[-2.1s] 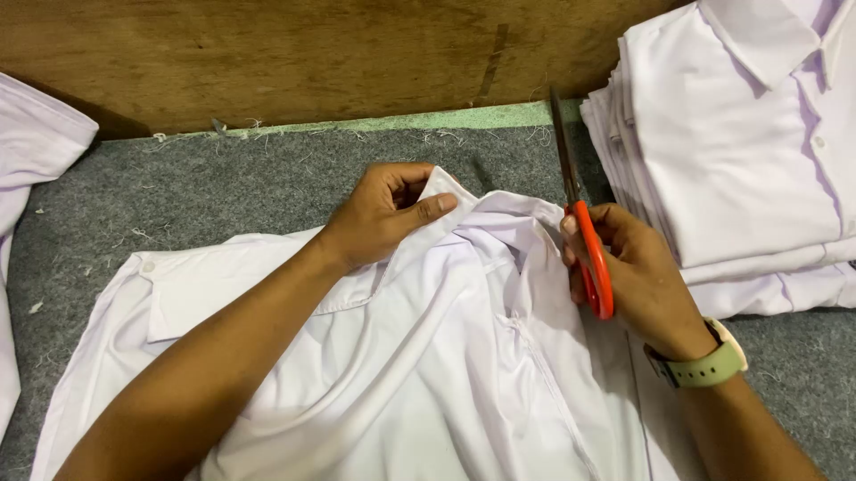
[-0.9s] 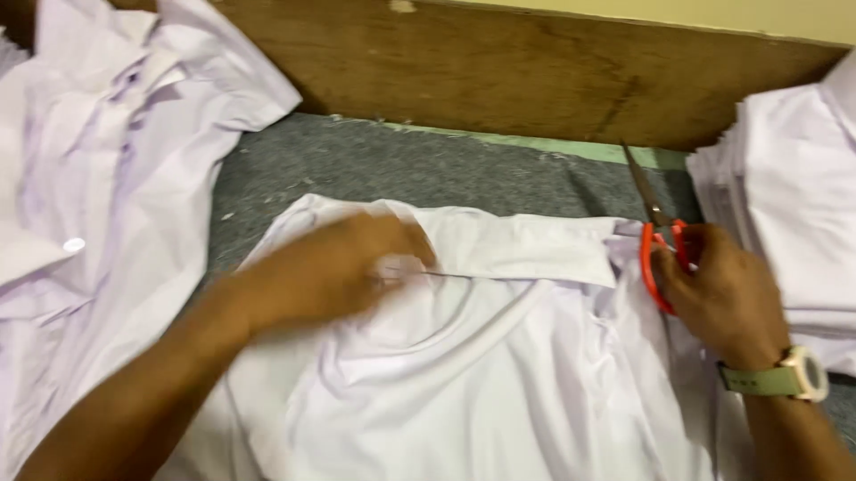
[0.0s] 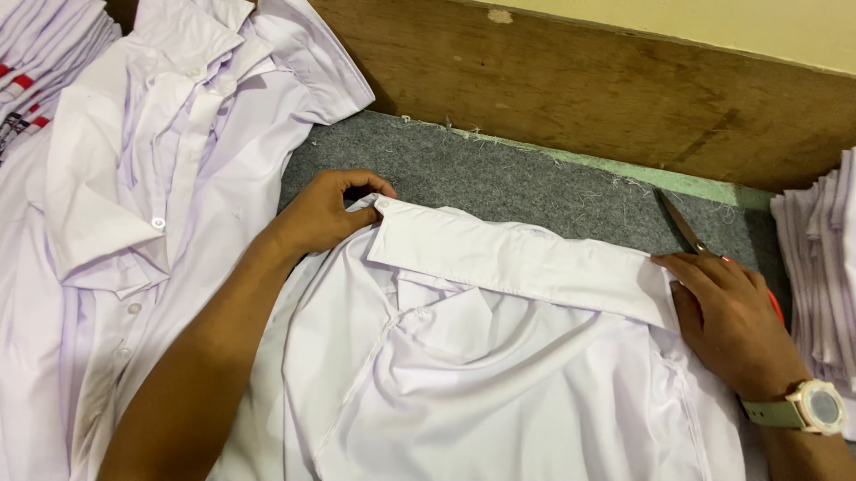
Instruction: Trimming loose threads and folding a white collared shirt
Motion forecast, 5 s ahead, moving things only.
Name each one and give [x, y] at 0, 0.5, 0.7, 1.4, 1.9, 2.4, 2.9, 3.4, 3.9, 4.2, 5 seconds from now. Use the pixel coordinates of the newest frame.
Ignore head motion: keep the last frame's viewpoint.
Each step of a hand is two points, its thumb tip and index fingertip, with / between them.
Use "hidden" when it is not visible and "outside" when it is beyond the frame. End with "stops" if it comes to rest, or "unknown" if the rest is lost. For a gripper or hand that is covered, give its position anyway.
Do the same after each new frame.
white collared shirt: [502, 361] [504, 354] [505, 360] [502, 360] [501, 359] [503, 359] [497, 358] [503, 335] [524, 319] [509, 321] [514, 324]
left hand: [378, 215]/[394, 204] [398, 220]/[409, 185] [394, 231]/[399, 233] [396, 236]/[416, 198] [408, 221]/[421, 188] [370, 204]/[393, 183] [389, 223]/[407, 208] [390, 185]/[382, 203] [399, 201]/[402, 175] [402, 215]/[404, 185] [410, 202]/[409, 177]
right hand: [679, 288]/[656, 261] [681, 286]/[655, 259] [680, 285]/[655, 260] [678, 287]/[652, 259] [678, 287]/[651, 259] [680, 285]/[653, 260] [678, 292]/[654, 258] [710, 281]/[706, 271] [770, 328]/[768, 301] [686, 276]/[704, 246] [703, 267]/[709, 250]

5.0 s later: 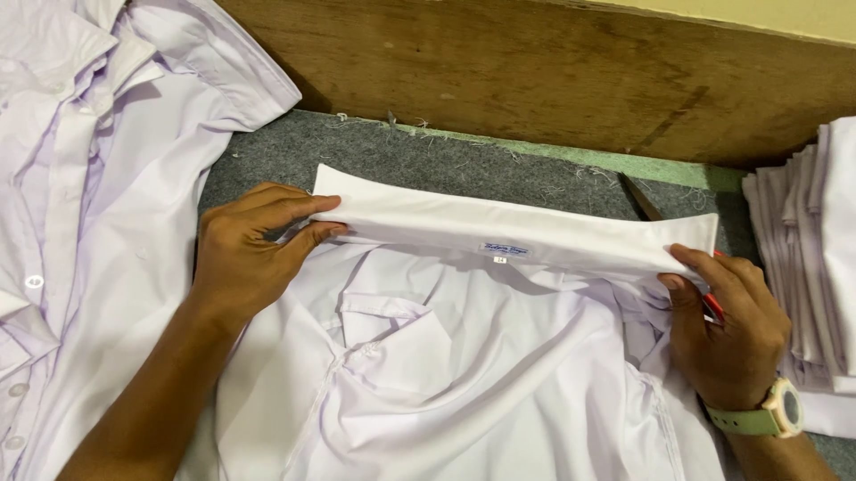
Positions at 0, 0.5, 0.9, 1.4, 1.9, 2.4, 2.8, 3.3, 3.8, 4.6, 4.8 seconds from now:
white collared shirt: [475, 347] [482, 373] [484, 390] [484, 394] [481, 394] [482, 399] [480, 380] [474, 358] [474, 353] [469, 366] [472, 368]
left hand: [342, 227]/[335, 199] [334, 238]/[328, 227] [397, 283]/[418, 242] [471, 281]/[483, 262] [472, 273]/[465, 278] [447, 255]/[434, 251] [394, 212]/[356, 212] [343, 179]/[349, 182] [342, 192]/[339, 182] [349, 190]/[347, 186] [346, 182]/[347, 181]
right hand: [672, 270]/[678, 250] [683, 281]/[689, 271] [582, 322]/[591, 272] [518, 291]/[518, 256] [501, 291]/[499, 275] [539, 283]/[539, 271] [601, 251]/[616, 259] [612, 211]/[629, 222] [603, 203]/[625, 210] [605, 235]/[625, 249] [602, 243]/[622, 255]

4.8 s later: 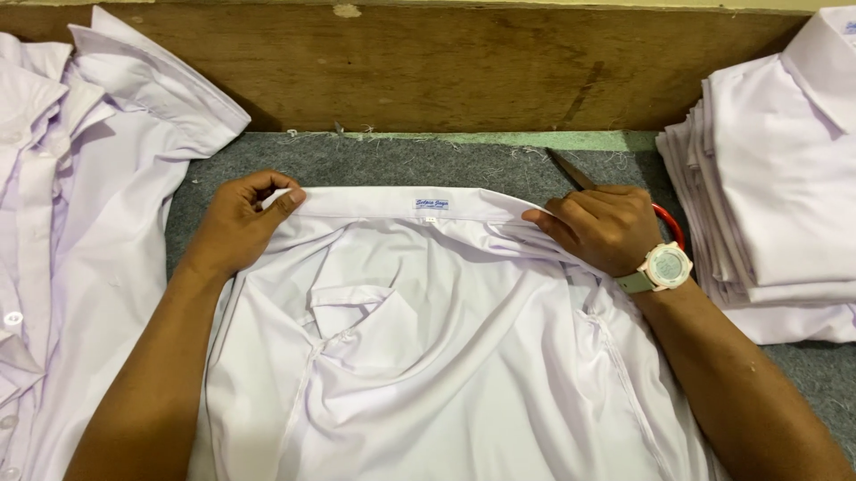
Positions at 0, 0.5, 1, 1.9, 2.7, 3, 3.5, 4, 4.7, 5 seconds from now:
white collared shirt: [441, 341] [442, 334] [446, 333] [449, 335] [439, 327] [445, 326] stops
left hand: [302, 191]/[303, 191] [295, 184]/[296, 184] [300, 189]/[301, 189] [317, 195]/[314, 188] [302, 183]/[295, 178] [303, 190]/[300, 175] [300, 198]/[293, 172] [293, 190]/[294, 181] [294, 187]/[288, 178] [300, 180]/[297, 177]
right hand: [534, 208]/[554, 216] [554, 182]/[572, 188] [558, 181]/[572, 187] [550, 189]/[551, 188] [554, 182]/[559, 178] [587, 154]/[563, 175] [550, 203]/[552, 182] [567, 183]/[560, 178] [548, 210]/[550, 190] [573, 175]/[575, 170]

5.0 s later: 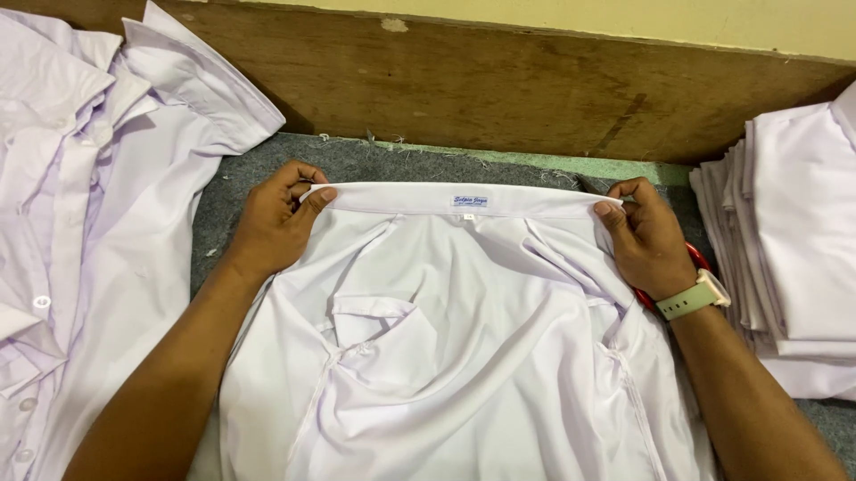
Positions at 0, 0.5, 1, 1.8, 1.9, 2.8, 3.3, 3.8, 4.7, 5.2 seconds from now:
left hand: [330, 187]/[327, 184] [341, 204]/[331, 188] [330, 203]/[333, 192] [315, 185]/[326, 181] [318, 189]/[327, 184] [332, 203]/[333, 202] [336, 199]/[337, 200] [333, 199]/[337, 198] [406, 227]/[404, 192] [447, 206]/[439, 209]
right hand: [603, 205]/[605, 200] [604, 204]/[609, 197] [579, 226]/[588, 217] [572, 233]/[590, 225] [573, 231]/[591, 225] [585, 212]/[586, 207] [587, 214]/[589, 209] [587, 214]/[588, 208] [587, 209]/[581, 200] [550, 200]/[548, 202]

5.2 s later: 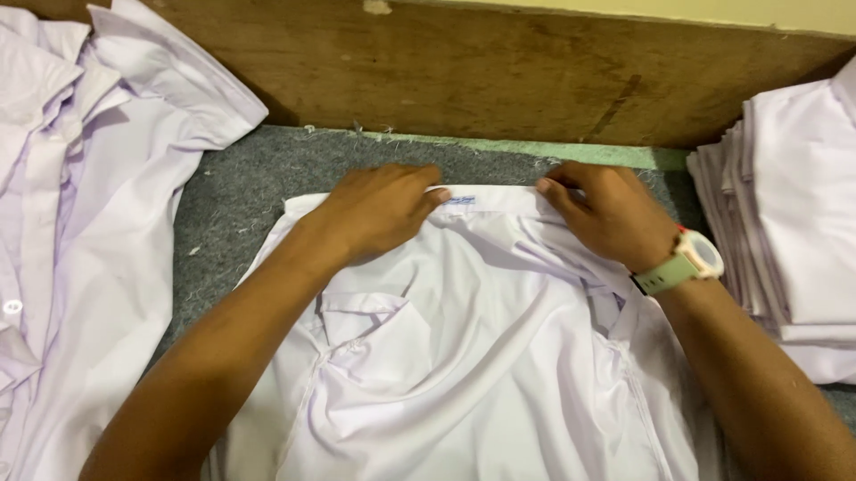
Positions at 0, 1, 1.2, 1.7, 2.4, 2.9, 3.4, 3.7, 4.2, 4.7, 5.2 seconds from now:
left hand: [438, 195]/[429, 198] [450, 180]/[434, 190] [436, 174]/[412, 196] [402, 165]/[367, 199] [384, 151]/[355, 184] [398, 168]/[371, 193] [403, 167]/[391, 182] [374, 156]/[349, 184] [443, 177]/[422, 193] [383, 144]/[362, 178] [426, 159]/[403, 162]
right hand: [544, 187]/[542, 189] [469, 182]/[488, 193] [478, 168]/[509, 191] [512, 156]/[548, 184] [519, 152]/[545, 181] [536, 152]/[561, 174] [501, 162]/[530, 189] [543, 149]/[563, 176] [488, 168]/[514, 191] [525, 149]/[544, 175] [519, 149]/[544, 180]

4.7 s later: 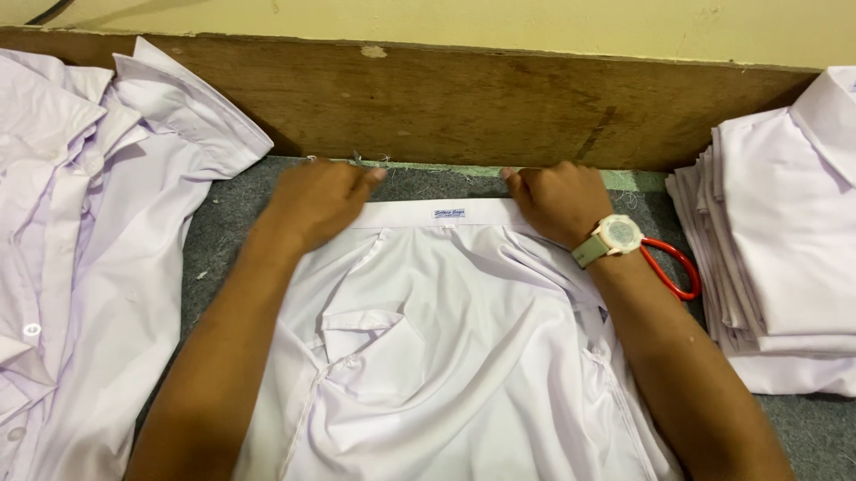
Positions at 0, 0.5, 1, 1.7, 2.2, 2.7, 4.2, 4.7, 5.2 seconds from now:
white collared shirt: [452, 347] [452, 344] [452, 343] [453, 346] [454, 346] [456, 349] [455, 349] [448, 346] [452, 330]
left hand: [380, 171]/[361, 202] [421, 184]/[399, 187] [353, 141]/[331, 181] [437, 208]/[414, 210] [435, 206]/[432, 199] [430, 221]/[394, 211] [385, 234]/[387, 235] [340, 260]/[358, 239] [316, 284]/[336, 235]
right hand: [513, 174]/[533, 197] [507, 174]/[532, 202] [541, 157]/[563, 191] [474, 189]/[496, 208] [468, 216]/[488, 212] [482, 203]/[525, 209] [497, 242]/[497, 232] [526, 260]/[506, 232] [582, 264]/[549, 228]

